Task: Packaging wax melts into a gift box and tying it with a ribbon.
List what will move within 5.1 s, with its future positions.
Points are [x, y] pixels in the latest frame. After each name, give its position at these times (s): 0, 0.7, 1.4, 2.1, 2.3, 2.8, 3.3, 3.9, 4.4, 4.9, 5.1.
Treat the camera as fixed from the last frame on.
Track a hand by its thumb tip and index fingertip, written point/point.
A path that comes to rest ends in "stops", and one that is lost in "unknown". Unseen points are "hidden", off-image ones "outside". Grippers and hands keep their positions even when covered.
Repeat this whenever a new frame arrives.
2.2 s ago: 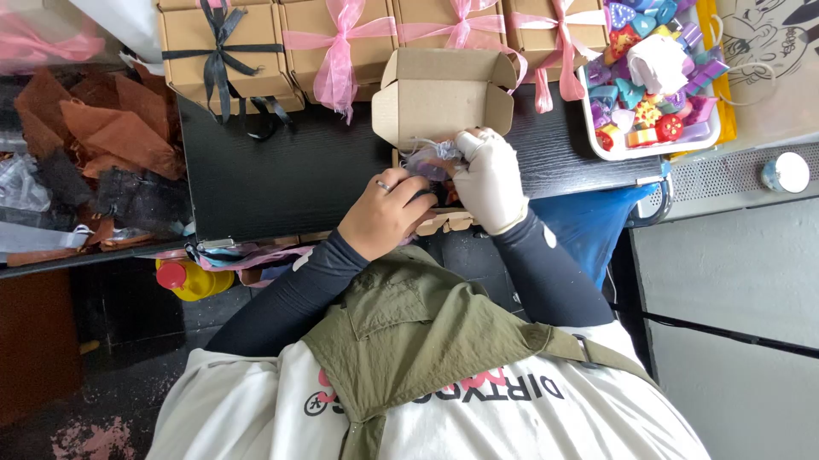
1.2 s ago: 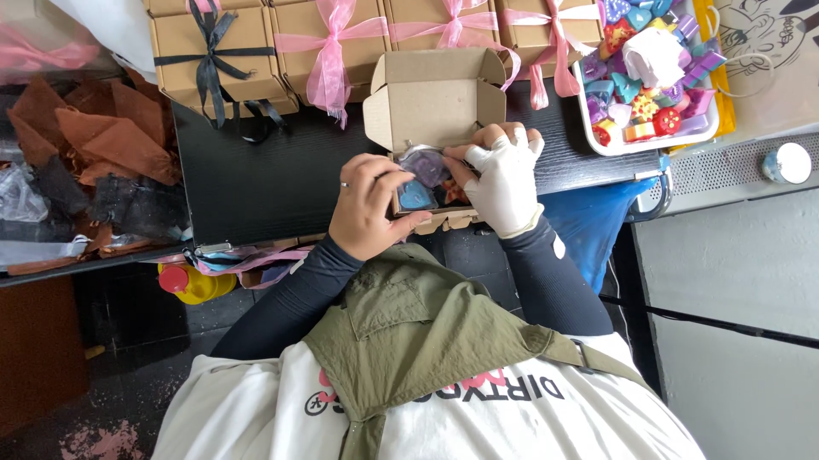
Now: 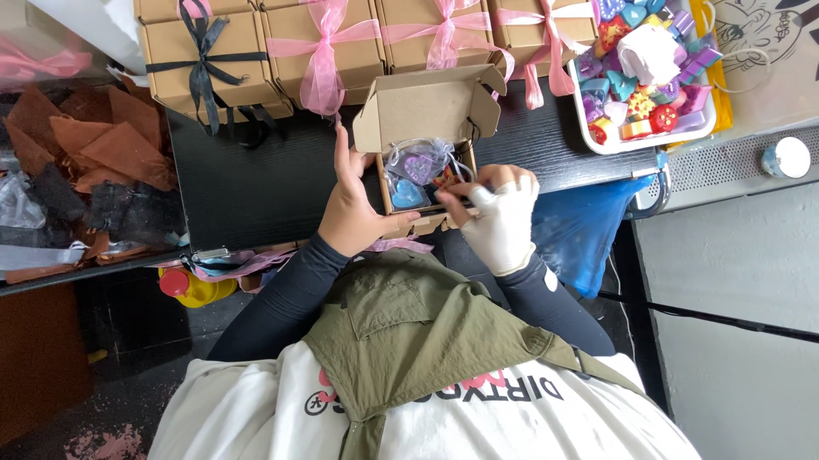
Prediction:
small kraft cardboard gift box: [427, 151] [428, 154] [430, 156] [433, 158] [433, 159] [430, 157] [432, 158] [433, 157] [434, 158] [426, 172] [419, 181]
left hand: [419, 216]/[336, 127] [420, 216]/[337, 127] [422, 220]/[340, 128] [421, 222]/[346, 130] [422, 221]/[344, 129] [423, 223]/[343, 130] [422, 224]/[344, 132] [422, 222]/[345, 131] [424, 220]/[343, 130] [406, 209]/[377, 148] [393, 217]/[369, 158]
right hand: [441, 198]/[454, 192] [448, 227]/[465, 192] [451, 190]/[477, 174] [427, 240]/[452, 185] [410, 237]/[439, 183] [392, 237]/[420, 187] [465, 190]/[493, 165] [442, 195]/[458, 165] [503, 167]/[513, 168] [471, 222]/[476, 137] [443, 249]/[480, 145]

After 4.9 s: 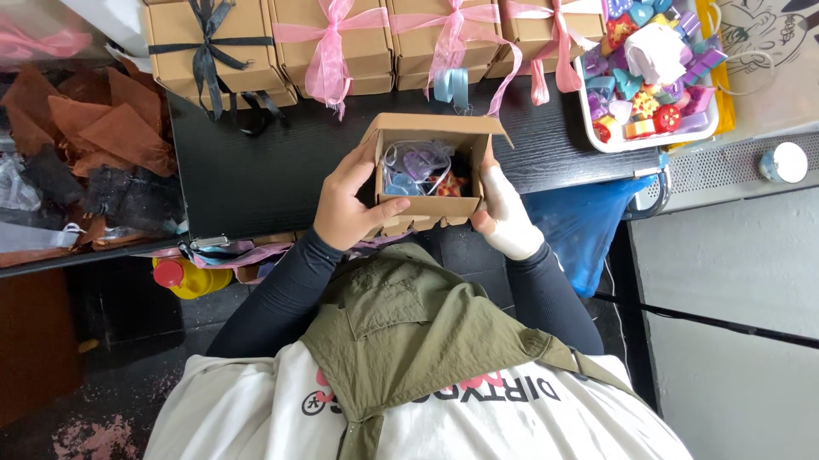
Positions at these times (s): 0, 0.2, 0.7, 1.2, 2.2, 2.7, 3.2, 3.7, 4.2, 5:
small kraft cardboard gift box: [430, 166] [423, 175] [417, 195] [425, 216] [417, 222] [412, 222] [392, 177] [394, 149] stops
black ribbon: hidden hidden hidden hidden hidden hidden hidden hidden [193, 249] [175, 241]
left hand: [408, 203]/[381, 141] [397, 211]/[373, 150] [392, 207]/[369, 154] [408, 247]/[383, 196] [395, 246]/[335, 153] [387, 243]/[377, 231] [369, 209]/[380, 189] [215, 242]/[197, 254] [206, 254]/[193, 262] [169, 241]/[163, 247]
right hand: [474, 217]/[482, 133] [445, 244]/[485, 141] [445, 250]/[467, 150] [474, 255]/[462, 192] [439, 256]/[500, 139] [437, 250]/[445, 226] [403, 238]/[398, 188] [401, 199]/[407, 166] [401, 186]/[405, 163] [401, 188]/[402, 163]

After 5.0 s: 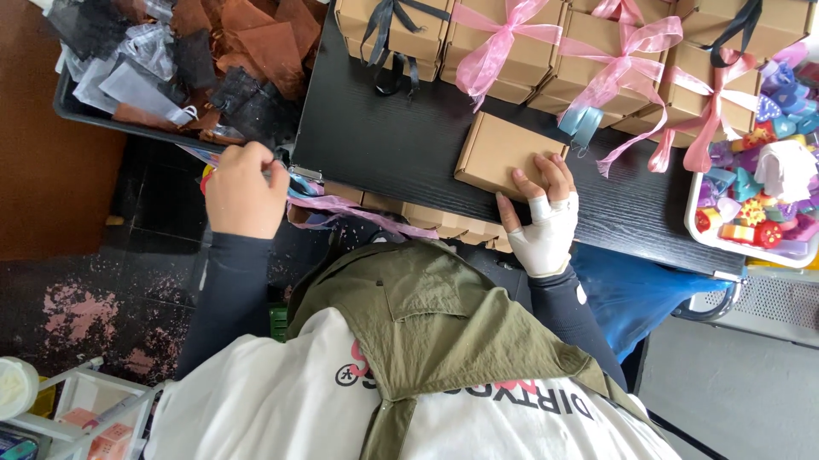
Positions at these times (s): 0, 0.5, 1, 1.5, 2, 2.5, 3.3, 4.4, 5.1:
small kraft cardboard gift box: [511, 157] [511, 157] [511, 157] [511, 157] [511, 157] [511, 157] [524, 174] [481, 197] [552, 182]
black ribbon: [280, 164] [329, 252] [474, 243] [568, 258] [492, 234] [471, 243] [494, 267] [530, 256] [552, 206]
left hand: [277, 161]/[268, 164] [349, 260]/[350, 242] [451, 251]/[444, 251] [410, 204]/[403, 201] [456, 226]/[452, 219] [410, 228]/[423, 226] [486, 202]/[494, 189] [469, 177]/[457, 138] [456, 146]/[463, 82]
right hand: [501, 198]/[517, 175] [492, 209]/[509, 177] [489, 266]/[489, 260] [749, 273]/[747, 280] [529, 250]/[521, 200] [542, 248]/[542, 237] [493, 226]/[573, 177] [587, 213]/[574, 230] [602, 201]/[608, 219]

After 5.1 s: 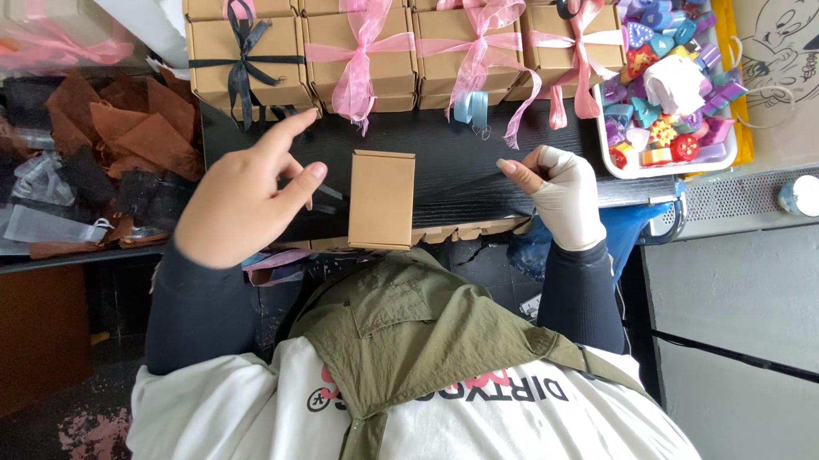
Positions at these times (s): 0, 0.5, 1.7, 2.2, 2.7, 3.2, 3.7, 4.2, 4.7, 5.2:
small kraft cardboard gift box: [381, 199] [381, 199] [389, 203] [413, 212] [412, 223] [431, 220] [431, 201] [443, 205] [439, 211] [450, 194]
black ribbon: [448, 190] [365, 198] [486, 198] [429, 206] [399, 220] [422, 224] [426, 214] [432, 210] [436, 222] [446, 212]
left hand: [322, 172]/[310, 110] [476, 316]/[526, 231] [417, 256]/[442, 180] [454, 217]/[439, 146] [429, 188]/[440, 138] [432, 184]/[422, 127] [412, 196]/[400, 139] [413, 197]/[429, 151] [396, 227]/[421, 213] [394, 222]/[399, 232]
right hand: [502, 166]/[516, 180] [455, 189]/[443, 168] [587, 198]/[586, 159] [441, 314]/[434, 321] [427, 209]/[419, 204] [432, 175]/[434, 146] [443, 201]/[463, 193] [461, 219]/[464, 229] [473, 219]/[477, 239] [480, 206]/[500, 218]

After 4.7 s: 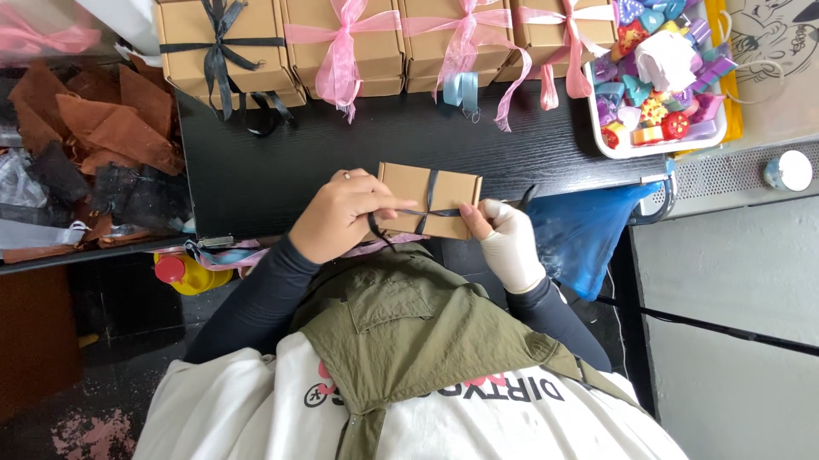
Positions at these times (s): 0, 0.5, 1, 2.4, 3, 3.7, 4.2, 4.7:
small kraft cardboard gift box: [429, 201] [439, 184] [438, 186] [421, 173] [407, 172] [407, 174] [410, 176] [401, 176]
black ribbon: [426, 212] [435, 202] [434, 204] [431, 191] [414, 181] [433, 180] [425, 185] [385, 173]
left hand: [385, 218]/[411, 204] [383, 213]/[389, 223] [402, 207]/[388, 210] [336, 166]/[372, 151] [386, 179]/[353, 129] [424, 218]/[410, 188] [407, 198]/[398, 183] [262, 124]/[253, 132]
right hand: [464, 209]/[469, 229] [470, 195]/[491, 207] [471, 195]/[490, 204] [475, 185]/[462, 192] [442, 177]/[467, 183] [438, 141]/[431, 165] stops

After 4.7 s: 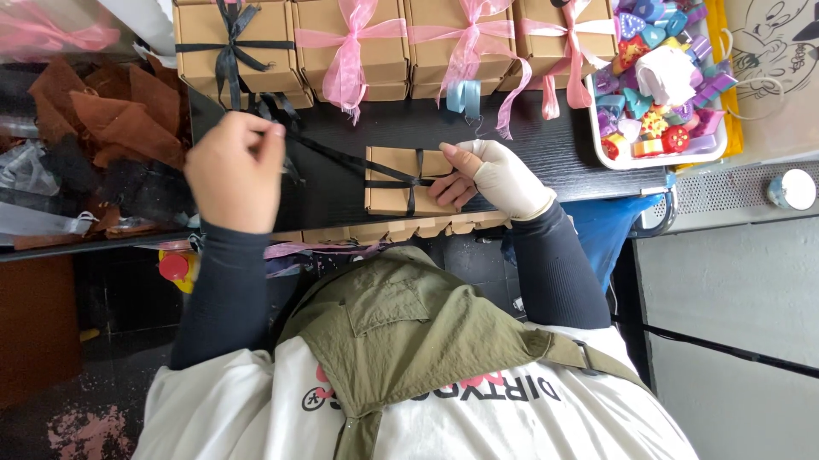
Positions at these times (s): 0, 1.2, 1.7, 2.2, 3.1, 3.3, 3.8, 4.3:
small kraft cardboard gift box: [409, 180] [426, 184] [426, 184] [426, 184] [406, 194] [397, 186] stops
black ribbon: [394, 176] [410, 170] [426, 184] [427, 190] [405, 189] [393, 187] [393, 181] [399, 187]
left hand: [278, 125]/[269, 133] [414, 189]/[423, 167] [421, 182]/[414, 142] [422, 181]/[414, 137] [416, 207]/[421, 127] [392, 197]/[371, 140] [370, 204]/[352, 187] [346, 197]/[337, 190]
right hand: [450, 146]/[441, 173] [431, 169]/[437, 183] [450, 166]/[470, 151] [428, 226]/[443, 218] [434, 213]/[450, 208] [422, 200]/[436, 193] [410, 171]/[429, 166] [426, 183]/[442, 182]

